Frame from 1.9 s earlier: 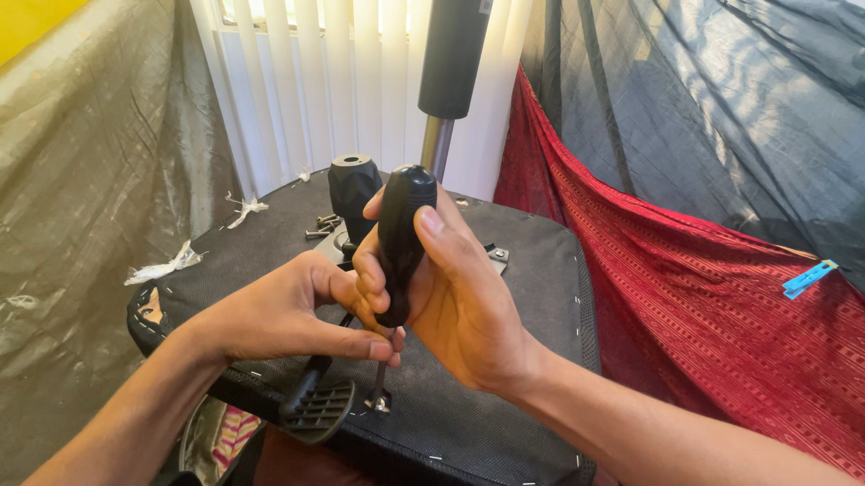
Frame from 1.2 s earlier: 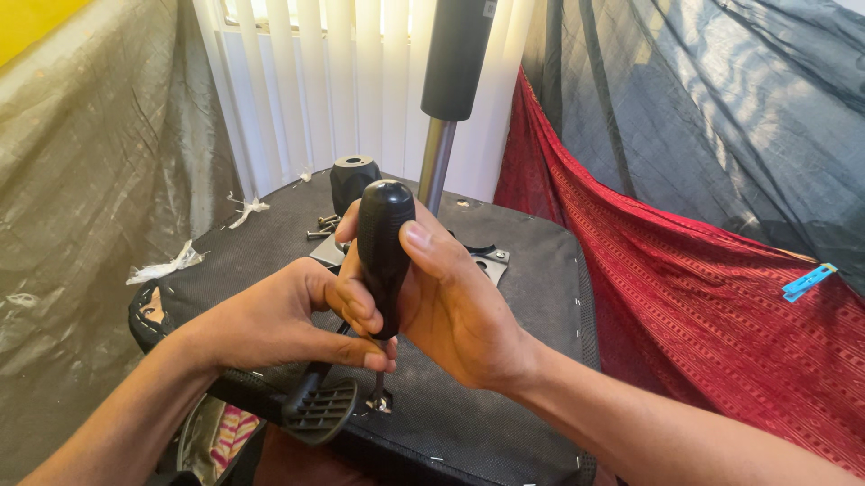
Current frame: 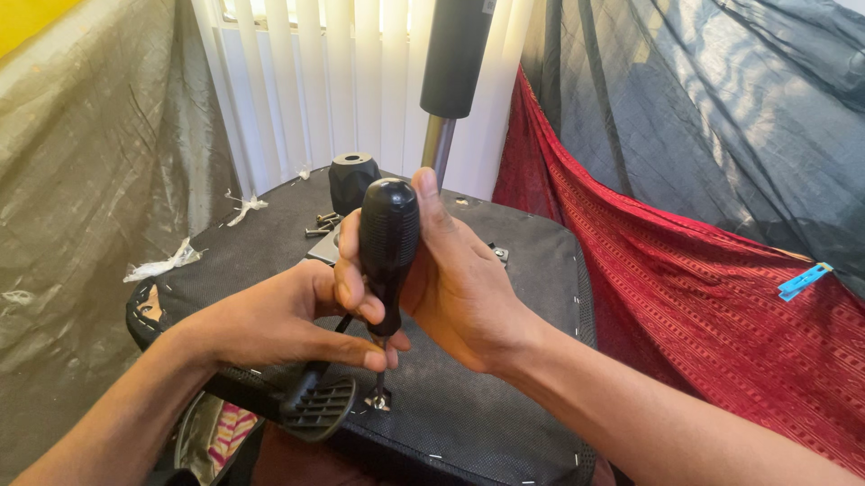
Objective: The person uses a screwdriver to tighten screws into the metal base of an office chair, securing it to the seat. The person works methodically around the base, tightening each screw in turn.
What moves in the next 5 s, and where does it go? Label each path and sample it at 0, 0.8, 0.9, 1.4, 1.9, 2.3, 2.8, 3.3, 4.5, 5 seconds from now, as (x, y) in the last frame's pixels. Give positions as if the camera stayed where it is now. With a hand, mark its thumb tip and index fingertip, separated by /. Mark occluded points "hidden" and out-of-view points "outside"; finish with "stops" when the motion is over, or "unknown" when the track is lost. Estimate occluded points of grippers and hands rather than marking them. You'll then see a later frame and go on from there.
left hand: (370, 359)/(376, 328) (376, 348)/(390, 338) (375, 350)/(390, 341) (378, 353)/(387, 330) (375, 358)/(395, 355) (378, 360)/(389, 359) (387, 375)/(396, 356) (387, 380)/(389, 363) (383, 375)/(399, 368) (384, 372)/(403, 363)
right hand: (440, 169)/(351, 248) (449, 170)/(365, 217) (453, 166)/(356, 214) (436, 172)/(351, 205) (438, 175)/(373, 204) (458, 161)/(363, 197) (402, 195)/(372, 191) (444, 174)/(384, 190) (399, 223)/(385, 204) (422, 205)/(404, 192)

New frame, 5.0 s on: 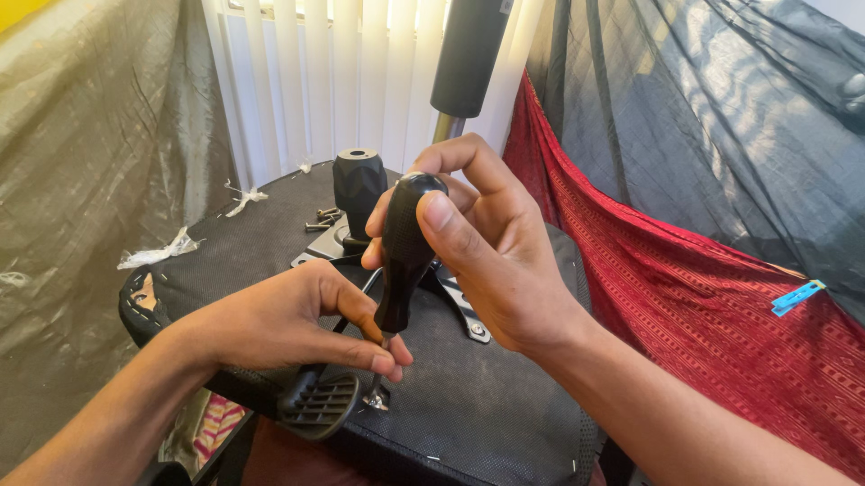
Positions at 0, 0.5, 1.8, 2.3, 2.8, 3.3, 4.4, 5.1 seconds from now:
black-handled screwdriver: (403, 273) (403, 273) (359, 198) (361, 196) (333, 159) (406, 196) (401, 233) (503, 181)
long metal screw: (374, 398) (372, 396) (373, 399) (377, 394) (382, 388) (421, 227) hidden hidden
left hand: (386, 368)/(404, 360) (386, 371)/(396, 370) (366, 295)/(384, 296) (370, 296)/(394, 297) (358, 261)/(381, 255) (390, 263)/(415, 255) (385, 232)/(398, 246) (312, 224)/(294, 226)
right hand: (437, 202)/(416, 188) (436, 202)/(419, 193) (381, 336)/(393, 342) (382, 418)/(366, 406) (394, 397)/(390, 379) (436, 204)/(419, 221) (414, 207)/(390, 220) (524, 161)/(512, 210)

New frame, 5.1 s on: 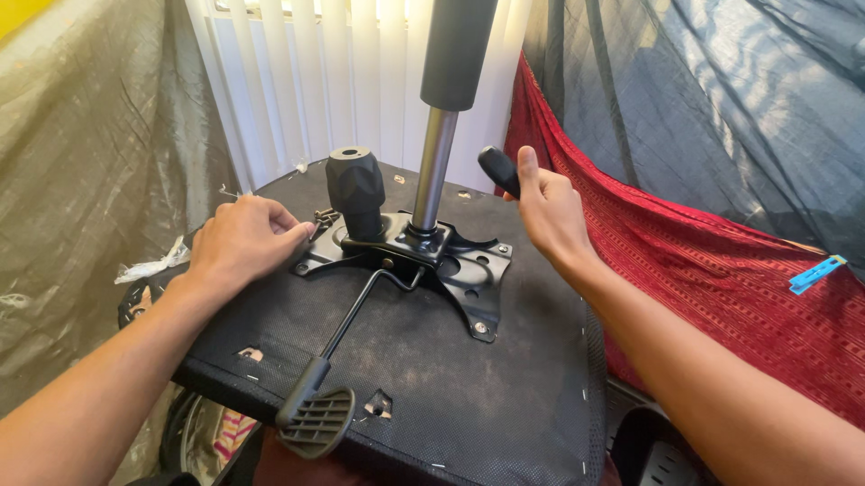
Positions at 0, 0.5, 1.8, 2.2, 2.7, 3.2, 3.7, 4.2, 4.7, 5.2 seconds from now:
black-handled screwdriver: (503, 173) (505, 208) (554, 261) (559, 263) (563, 263) (565, 277) (480, 270) (385, 241) (396, 200) (396, 209)
office chair seat with metal base: (385, 294) (383, 296) (411, 297) (413, 296) (415, 302) (410, 305) (412, 310) stops
left hand: (311, 228)/(294, 231) (301, 290)/(295, 279) (240, 205)/(247, 206) (157, 284)/(188, 276) (159, 305)/(215, 286) (222, 267)/(227, 291) (260, 288)/(233, 301) (370, 304)/(377, 302) (391, 290)/(409, 289) (381, 284)/(401, 280)
right hand: (524, 151)/(514, 202) (494, 221)/(518, 221) (540, 278)/(588, 287) (545, 277)/(592, 287) (549, 281)/(599, 292) (548, 294)/(607, 312) (447, 284)/(497, 312) (362, 201)/(376, 252) (384, 175)/(374, 218) (412, 158)/(361, 197)

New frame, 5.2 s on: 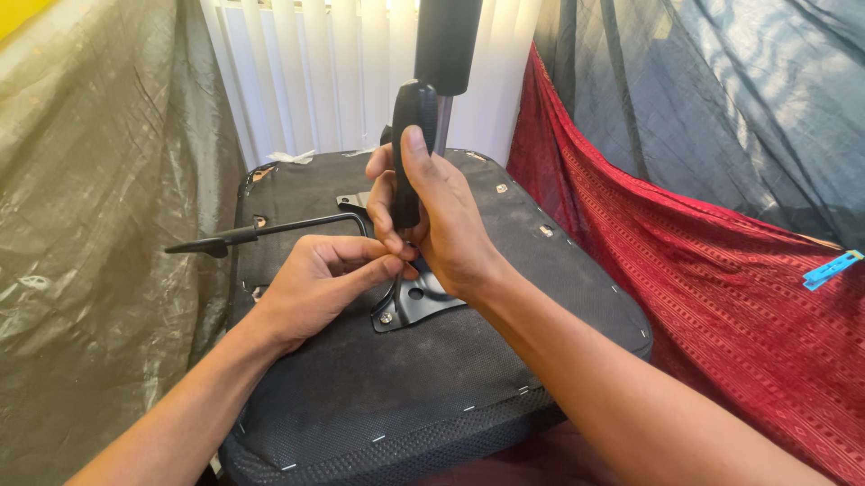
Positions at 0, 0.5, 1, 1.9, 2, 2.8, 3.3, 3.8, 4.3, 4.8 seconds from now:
black-handled screwdriver: (408, 186) (404, 190) (399, 196) (401, 197) (397, 199) (389, 181) (374, 192) (386, 191) stops
left hand: (391, 262)/(411, 259) (389, 273)/(412, 273) (386, 272)/(403, 281) (385, 277)/(413, 288) (384, 277)/(412, 286) (387, 289)/(400, 306) (380, 289)/(405, 290) stops
right hand: (425, 132)/(374, 173) (382, 161)/(382, 196) (369, 170)/(373, 197) (397, 159)/(359, 190) (395, 158)/(354, 192) (369, 138)/(365, 166) (385, 107)/(350, 176) (345, 136)/(356, 164) (358, 147)/(364, 174) (414, 113)/(373, 186)

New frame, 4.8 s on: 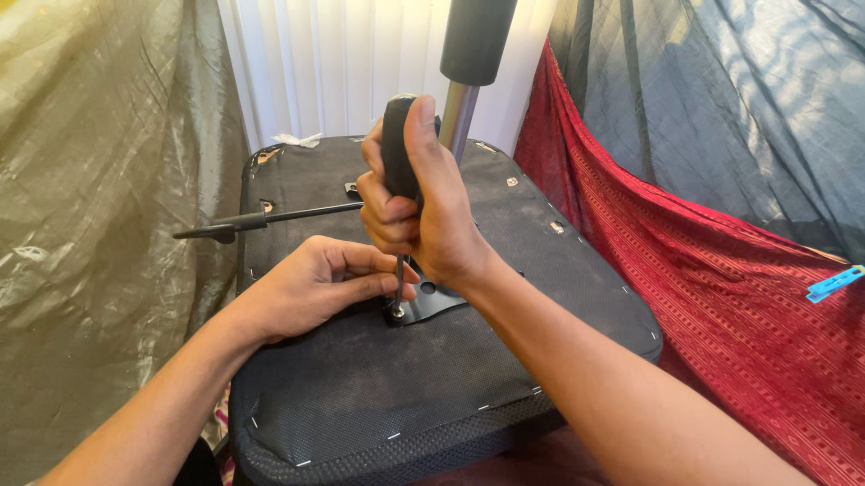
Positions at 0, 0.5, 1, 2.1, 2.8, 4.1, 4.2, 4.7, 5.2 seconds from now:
left hand: (392, 282)/(413, 280) (395, 281)/(405, 279) (392, 279)/(412, 273) (392, 273)/(408, 265) (399, 282)/(393, 275) (405, 276)/(397, 270) (399, 279)/(413, 270) (398, 278)/(405, 271) (400, 280)/(403, 275)
right hand: (440, 100)/(389, 174) (495, 85)/(394, 153) (456, 88)/(368, 143) (460, 92)/(394, 140) (449, 96)/(367, 146) (444, 101)/(371, 153) (458, 96)/(371, 155) (469, 94)/(382, 153) (461, 92)/(387, 145)

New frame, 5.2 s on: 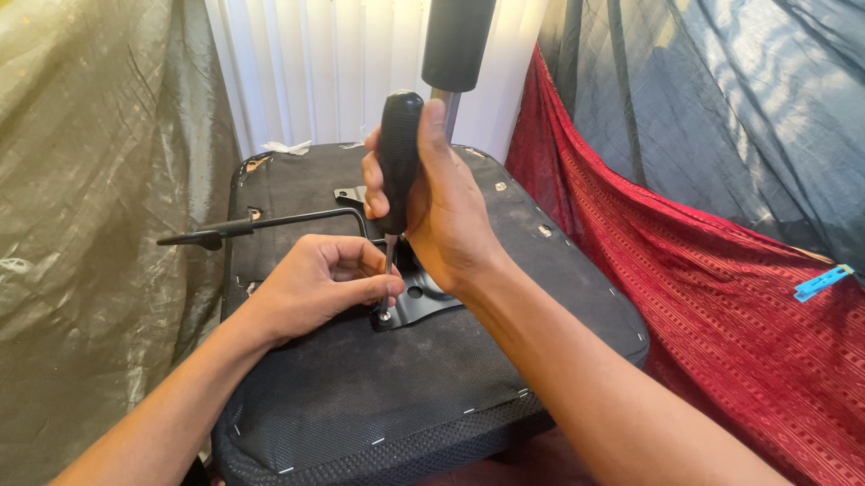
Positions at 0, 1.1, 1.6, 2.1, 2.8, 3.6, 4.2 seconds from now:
black-handled screwdriver: (396, 189) (395, 183) (401, 196) (402, 196) (414, 190) (393, 196) (395, 195)
left hand: (392, 284)/(395, 280) (385, 272)/(406, 261) (387, 283)/(412, 273) (388, 285)/(411, 277) (388, 287)/(402, 283) (387, 291)/(406, 286) (394, 291)/(394, 288)
right hand: (448, 99)/(377, 151) (447, 91)/(378, 126) (441, 100)/(383, 133) (445, 108)/(374, 144) (456, 85)/(404, 182) (437, 73)/(344, 143) (431, 86)/(386, 134)

